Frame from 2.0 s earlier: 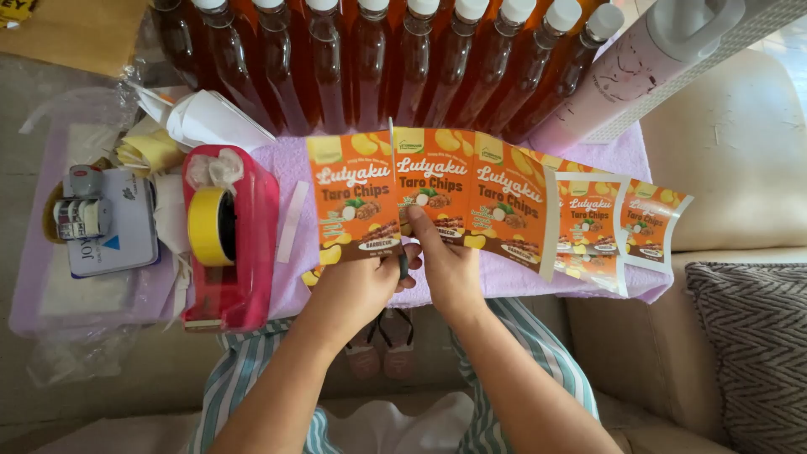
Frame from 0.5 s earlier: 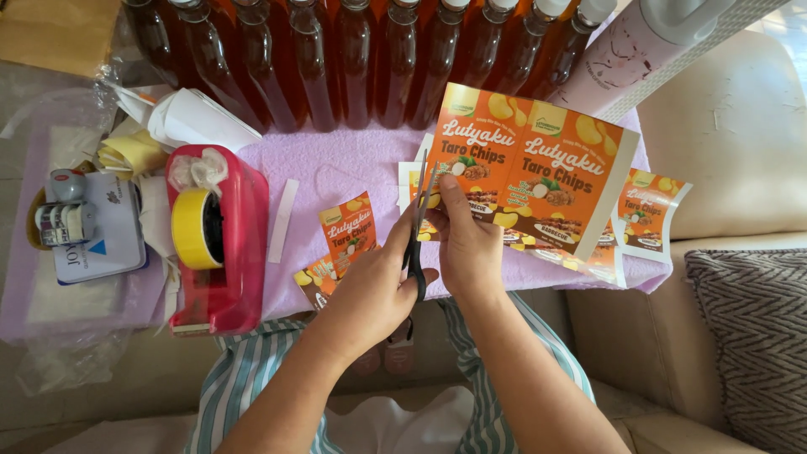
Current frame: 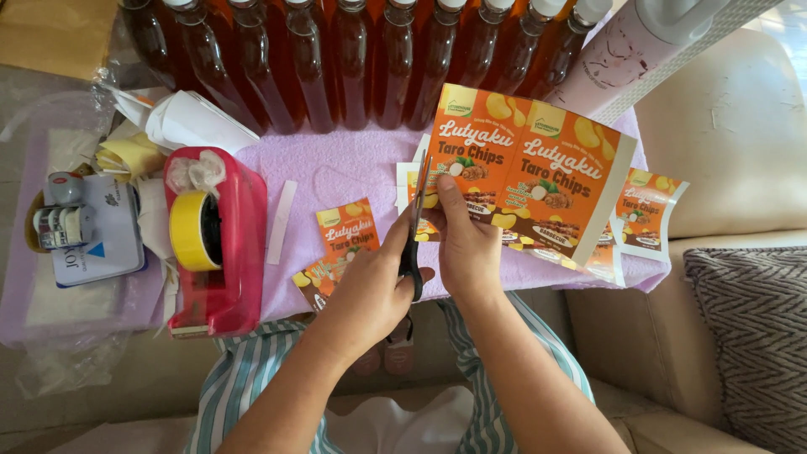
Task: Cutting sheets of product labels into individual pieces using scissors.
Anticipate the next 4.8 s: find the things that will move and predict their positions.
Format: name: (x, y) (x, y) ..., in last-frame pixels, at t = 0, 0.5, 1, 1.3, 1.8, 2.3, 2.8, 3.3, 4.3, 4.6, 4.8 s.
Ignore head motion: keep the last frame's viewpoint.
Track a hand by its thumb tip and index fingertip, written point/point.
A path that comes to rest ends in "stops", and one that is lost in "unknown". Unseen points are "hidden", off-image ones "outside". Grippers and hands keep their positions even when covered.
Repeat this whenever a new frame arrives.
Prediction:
black-handled scissors: (414, 232) (414, 231) (405, 228) (404, 227) (390, 221) (384, 223) (373, 211) (332, 194) (425, 240) (418, 236) (416, 234)
orange taro chips label sheet: (522, 173) (524, 171) (503, 178) (501, 178) (477, 182) (469, 182) (452, 191) (464, 184) (493, 112) (453, 136) (441, 140)
left hand: (432, 276)/(415, 205) (432, 274)/(420, 208) (431, 265)/(410, 198) (432, 265)/(411, 197) (421, 257)/(393, 176) (412, 256)/(383, 179) (404, 245)/(367, 162) (373, 209)/(334, 170) (452, 291)/(425, 219) (440, 275)/(415, 209) (437, 272)/(411, 210)
right hand: (445, 180)/(445, 173) (444, 185)/(445, 178) (428, 194)/(432, 187) (425, 193)/(431, 186) (407, 195)/(414, 191) (401, 199)/(404, 197) (387, 209)/(393, 198) (401, 207)/(407, 199) (488, 159)/(490, 158) (454, 170)/(455, 168) (446, 181)/(446, 175)

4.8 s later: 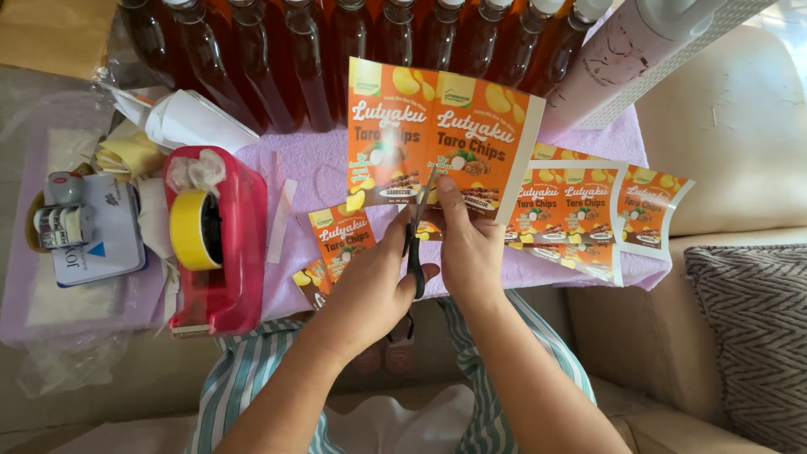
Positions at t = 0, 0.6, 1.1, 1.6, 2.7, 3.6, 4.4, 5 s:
black-handled scissors: (414, 233) (411, 232) (411, 231) (410, 231) (400, 230) (392, 237) (385, 249) (387, 248)
orange taro chips label sheet: (439, 139) (437, 141) (437, 144) (436, 143) (414, 156) (396, 163) (388, 175) (388, 176)
left hand: (435, 272)/(409, 209) (438, 267)/(412, 211) (432, 271)/(414, 220) (430, 268)/(416, 227) (426, 258)/(402, 250) (408, 261)/(397, 231) (412, 245)/(389, 218) (410, 240)/(389, 214)
right hand: (444, 180)/(444, 174) (440, 178)/(442, 170) (442, 179)/(444, 173) (442, 176)/(442, 170) (422, 189)/(417, 190) (410, 193)/(411, 187) (398, 202)/(397, 203) (399, 204)/(400, 204)

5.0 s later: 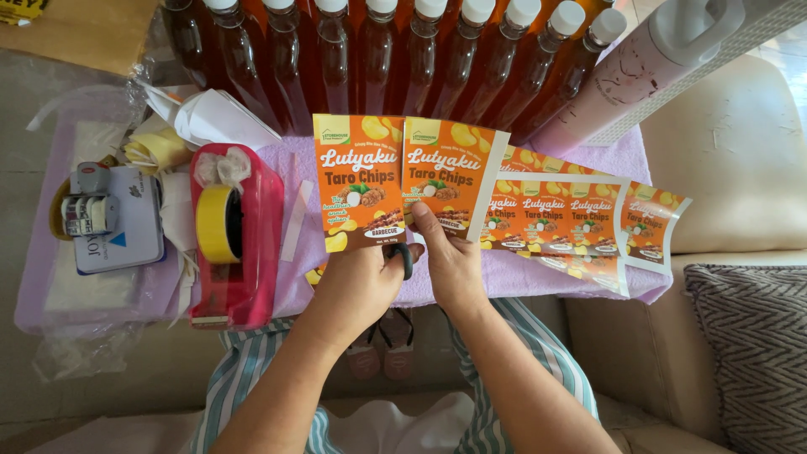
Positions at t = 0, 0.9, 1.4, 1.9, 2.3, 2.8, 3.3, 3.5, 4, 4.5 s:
black-handled scissors: (403, 250) (401, 236) (393, 212) (430, 240) (427, 236) (425, 234) (425, 234) (420, 232) (414, 230) (414, 229)
orange taro chips label sheet: (407, 180) (441, 180) (448, 173) (502, 154) (499, 157) (498, 156) (500, 154) (484, 161) (473, 164) (473, 165)
single orange taro chips label: hidden (353, 194) (345, 201) (357, 174) stops
left hand: (427, 242)/(406, 217) (412, 228)/(404, 210) (418, 250)/(390, 175) (447, 285)/(433, 208) (444, 277)/(431, 204) (443, 276)/(430, 202) (441, 275)/(431, 205) (442, 268)/(425, 195) (437, 267)/(419, 194) (434, 264)/(417, 194)
right hand: (417, 208)/(417, 208) (411, 211)/(410, 211) (420, 202)/(418, 205) (464, 177)/(454, 188) (461, 179)/(453, 184) (459, 176)/(448, 185) (461, 180)/(450, 188) (450, 185)/(446, 189) (437, 191)/(431, 193) (436, 192)/(433, 190)

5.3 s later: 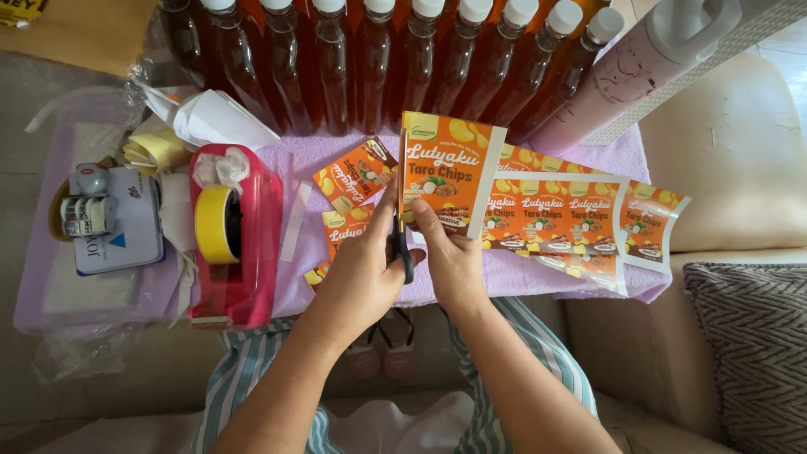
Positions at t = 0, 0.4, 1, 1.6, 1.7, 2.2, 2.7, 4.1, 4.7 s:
black-handled scissors: (398, 222) (394, 219) (385, 214) (310, 183) (314, 182) (346, 183) (420, 235) stops
orange taro chips label sheet: (450, 173) (438, 179) (427, 182) (415, 171) (421, 174) (435, 167) (492, 152) (484, 154) (483, 154)
left hand: (426, 257)/(400, 173) (419, 251)/(385, 165) (411, 243)/(382, 163) (352, 191)/(331, 181) (367, 195)/(300, 151) (387, 213)/(350, 161) (444, 278)/(419, 210) (434, 269)/(417, 211) (433, 268)/(420, 216)
right hand: (414, 199)/(414, 204) (404, 204)/(408, 199) (397, 219)/(394, 221) (429, 205)/(431, 189) (431, 210)/(439, 189) (426, 200)/(503, 131) (458, 176)/(484, 162) (448, 179)/(480, 164) (449, 179)/(478, 164)

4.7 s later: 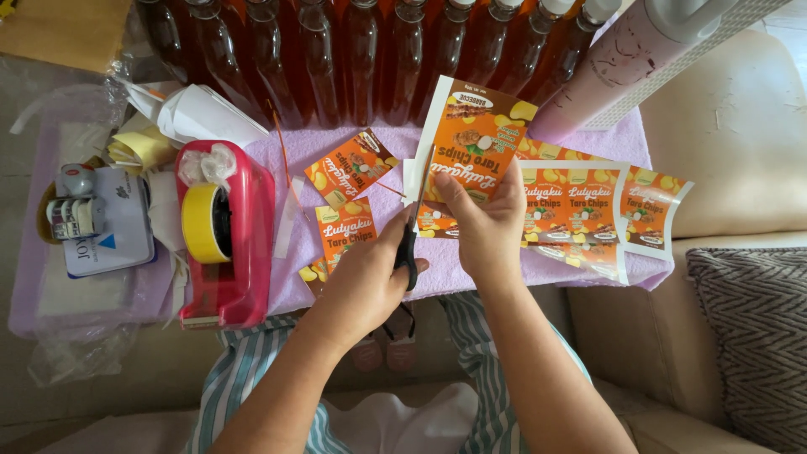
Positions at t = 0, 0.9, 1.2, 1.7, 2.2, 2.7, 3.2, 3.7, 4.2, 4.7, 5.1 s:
black-handled scissors: (410, 227) (399, 230) (396, 231) (396, 232) (388, 238) (386, 239) (382, 217) (320, 187) (306, 168) (397, 232) (393, 226)
orange taro chips label sheet: (474, 144) (447, 159) (444, 159) (444, 158) (426, 169) (423, 168) (414, 174) (454, 156) (428, 181) (470, 161) (466, 163)
left hand: (426, 263)/(412, 210) (424, 257)/(408, 220) (417, 255)/(404, 225) (420, 258)/(410, 227) (411, 252)/(384, 186) (410, 253)/(389, 188) (400, 246)/(381, 187) (350, 189)/(341, 179) (367, 192)/(329, 143) (423, 273)/(400, 208) (415, 264)/(395, 206)
right hand: (439, 171)/(470, 154) (418, 188)/(450, 160) (414, 190)/(446, 162) (414, 189)/(443, 163) (395, 203)/(420, 174) (398, 203)/(420, 174) (387, 215)/(408, 186) (443, 174)/(437, 170) (401, 193)/(405, 194) (436, 167)/(434, 159) (429, 174)/(428, 168)

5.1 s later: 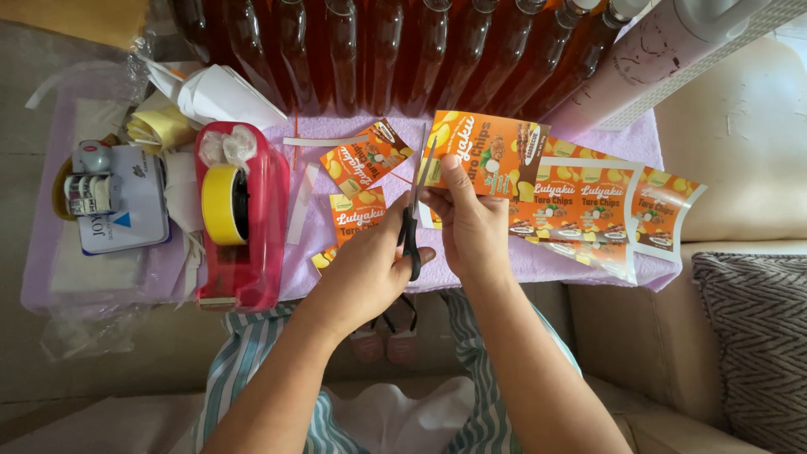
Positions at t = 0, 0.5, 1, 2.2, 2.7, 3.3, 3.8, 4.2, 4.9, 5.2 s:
black-handled scissors: (411, 214) (410, 214) (409, 213) (404, 206) (400, 205) (397, 203) (331, 159) (332, 139) (330, 141) (397, 218)
orange taro chips label sheet: (485, 155) (484, 156) (483, 156) (467, 166) (461, 167) (455, 170) (478, 165) (499, 192) (500, 205) (500, 205)
single orange taro chips label: (366, 156) (366, 156) (366, 156) (366, 156) (366, 156) (366, 156) (366, 156) (366, 156) (434, 169) (471, 157)
left hand: (432, 253)/(413, 195) (431, 253)/(412, 194) (433, 253)/(411, 195) (421, 246)/(407, 200) (421, 243)/(404, 201) (420, 243)/(405, 230) (377, 201)/(345, 178) (332, 177)/(320, 143) (380, 181)/(359, 146) (424, 266)/(403, 217)
right hand: (448, 164)/(446, 159) (447, 166)/(445, 161) (447, 167)/(445, 164) (432, 169)/(437, 163) (427, 175)/(432, 167) (419, 177)/(424, 172) (471, 160)/(452, 168) (485, 168)/(459, 167) (406, 178)/(410, 179) (440, 160)/(437, 161)

